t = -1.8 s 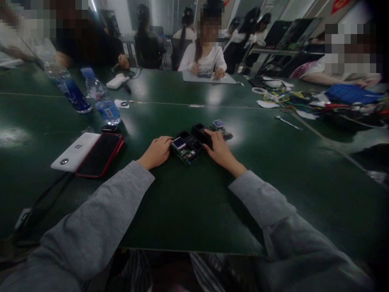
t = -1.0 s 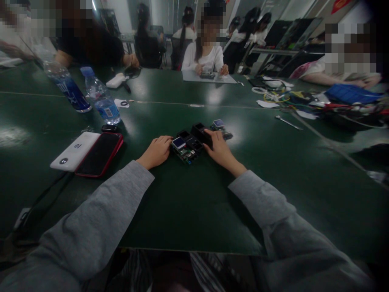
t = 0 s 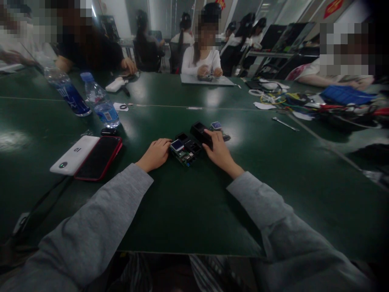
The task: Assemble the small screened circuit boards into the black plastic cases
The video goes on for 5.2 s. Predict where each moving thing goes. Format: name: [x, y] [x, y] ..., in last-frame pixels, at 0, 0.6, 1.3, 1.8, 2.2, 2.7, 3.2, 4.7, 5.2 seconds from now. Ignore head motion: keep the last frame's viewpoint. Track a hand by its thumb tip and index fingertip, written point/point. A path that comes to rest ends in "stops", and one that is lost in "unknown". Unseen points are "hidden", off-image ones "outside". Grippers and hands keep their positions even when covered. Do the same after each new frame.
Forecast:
black plastic case: [201, 134] [201, 136] [201, 136] [201, 136] [201, 136] [201, 137] [204, 142] stops
green circuit board with small screen: [219, 131] [219, 131] [219, 131] [219, 131] [219, 131] [219, 131] [218, 129] [368, 189] [360, 191]
right hand: [206, 144]/[205, 130] [204, 146]/[204, 132] [204, 146]/[204, 132] [204, 146]/[204, 132] [204, 146]/[204, 132] [205, 147]/[204, 132] [216, 144]/[212, 135] [316, 164]/[326, 146] [213, 146]/[210, 135]

